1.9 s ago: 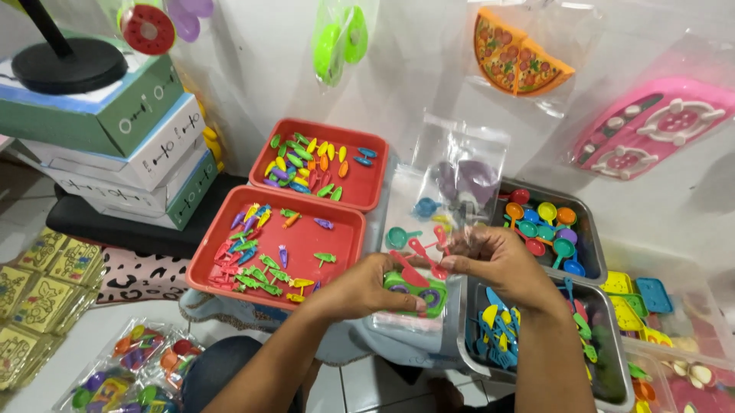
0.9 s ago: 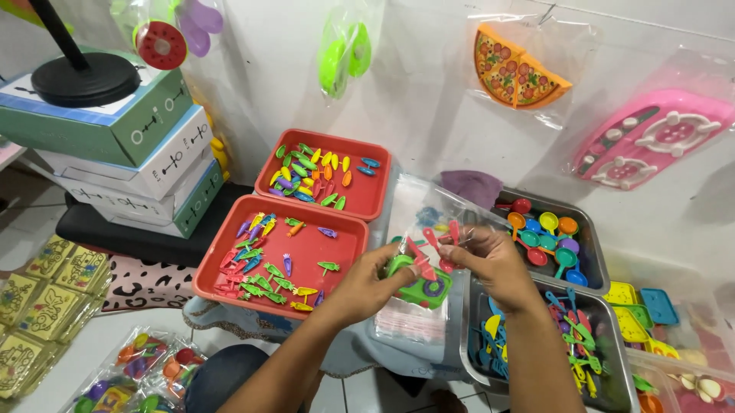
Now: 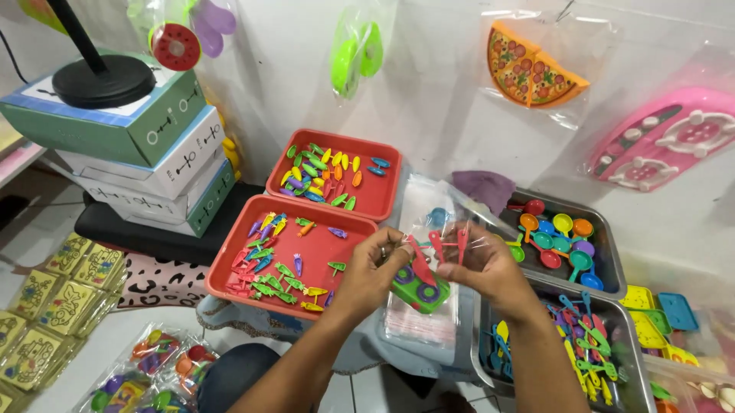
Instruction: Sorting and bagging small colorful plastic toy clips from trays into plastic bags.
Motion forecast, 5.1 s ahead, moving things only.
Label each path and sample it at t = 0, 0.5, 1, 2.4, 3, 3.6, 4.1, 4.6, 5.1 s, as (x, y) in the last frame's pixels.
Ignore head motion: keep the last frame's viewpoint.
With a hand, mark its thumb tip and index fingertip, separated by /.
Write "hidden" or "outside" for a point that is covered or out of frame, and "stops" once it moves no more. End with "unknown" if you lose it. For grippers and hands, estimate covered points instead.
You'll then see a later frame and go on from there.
clear plastic bag with green toy stove and red utensils: (436, 255) (435, 247) (435, 242) (434, 242) (436, 259) (439, 254) (447, 253) (440, 237) (444, 234)
left hand: (410, 251)/(412, 250) (411, 245)/(413, 240) (422, 255)/(415, 235) (417, 263)/(409, 233) (415, 273)/(412, 245) (406, 245)/(408, 234) (409, 244)/(413, 236) (383, 228)/(394, 219) (418, 261)/(403, 211)
right hand: (438, 275)/(443, 239) (424, 288)/(429, 254) (421, 262)/(428, 250) (428, 266)/(433, 242) (459, 241)/(448, 228) (461, 236)/(453, 220) (462, 233)/(468, 228) (484, 226)/(472, 212) (470, 232)/(474, 221)

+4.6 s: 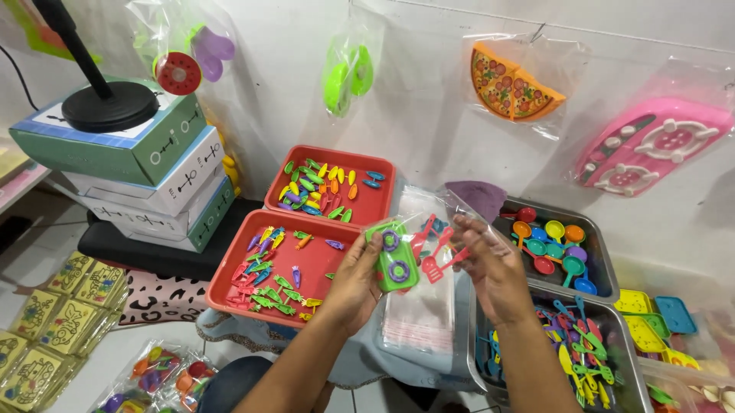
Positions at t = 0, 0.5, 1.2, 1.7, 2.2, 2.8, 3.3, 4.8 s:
clear plastic bag with green toy stove and red utensils: (430, 243) (434, 239) (431, 237) (431, 240) (433, 243) (435, 240) (437, 237) (487, 224)
left hand: (375, 236)/(386, 227) (409, 267)/(394, 219) (400, 254)/(387, 212) (399, 264)/(390, 225) (406, 268)/(395, 221) (401, 263)/(397, 230) (406, 265)/(400, 233) unknown
right hand: (471, 231)/(460, 218) (459, 237)/(463, 226) (448, 249)/(456, 241) (469, 235)/(459, 225) (446, 244)/(449, 234) (445, 248)/(453, 237) (455, 238)/(458, 226) (524, 213)/(526, 212)

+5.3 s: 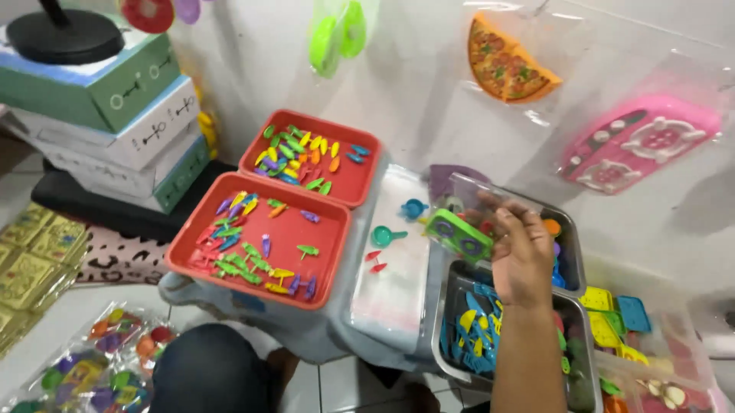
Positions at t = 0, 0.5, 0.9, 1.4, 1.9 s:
clear plastic bag with green toy stove and red utensils: (471, 221) (468, 226) (463, 235) (398, 264) (390, 260)
left hand: (461, 285)/(471, 273) outside (427, 252)/(415, 215) (373, 220)/(361, 207) (380, 224)/(389, 208)
right hand: (502, 217)/(504, 212) (506, 217)/(508, 213) (489, 230)/(492, 224) (411, 262)/(414, 257) (411, 266)/(412, 262)

